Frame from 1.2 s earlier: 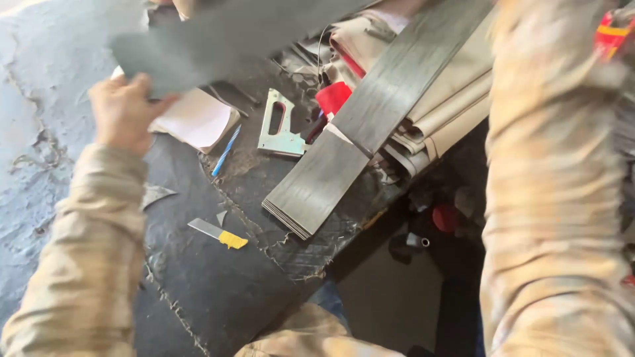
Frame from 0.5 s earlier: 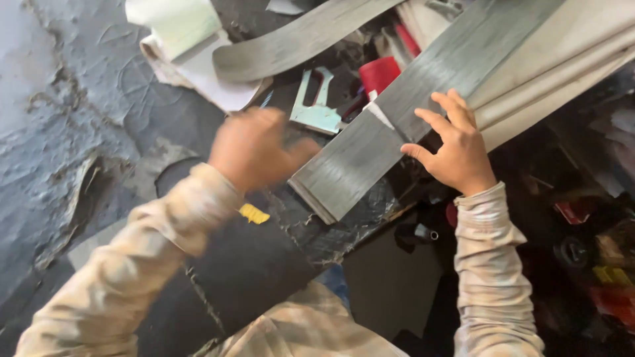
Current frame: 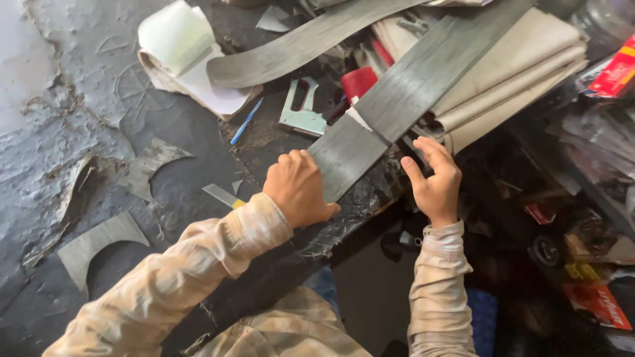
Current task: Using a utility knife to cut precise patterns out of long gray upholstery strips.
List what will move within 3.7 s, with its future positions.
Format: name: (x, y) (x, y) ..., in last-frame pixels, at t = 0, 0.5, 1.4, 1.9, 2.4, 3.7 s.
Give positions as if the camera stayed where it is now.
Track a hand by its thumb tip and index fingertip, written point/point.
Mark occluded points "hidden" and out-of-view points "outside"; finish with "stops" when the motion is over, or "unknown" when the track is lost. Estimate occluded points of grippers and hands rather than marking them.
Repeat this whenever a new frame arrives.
long gray strip with square ends: (442, 58) (449, 48) (458, 77) (311, 185) (98, 340) outside
gray template piece with arch cutout: (99, 240) (99, 240) (99, 240) (85, 238) outside (247, 206)
left hand: (336, 211)/(301, 170) (336, 201)/(308, 144) (326, 244)/(314, 200) (111, 241)/(93, 198) outside (147, 344)/(104, 279)
right hand: (405, 156)/(418, 141) (443, 54)/(455, 72) (436, 41)/(446, 36) (396, 178)/(399, 153) (201, 313)/(196, 319) (292, 229)/(297, 206)

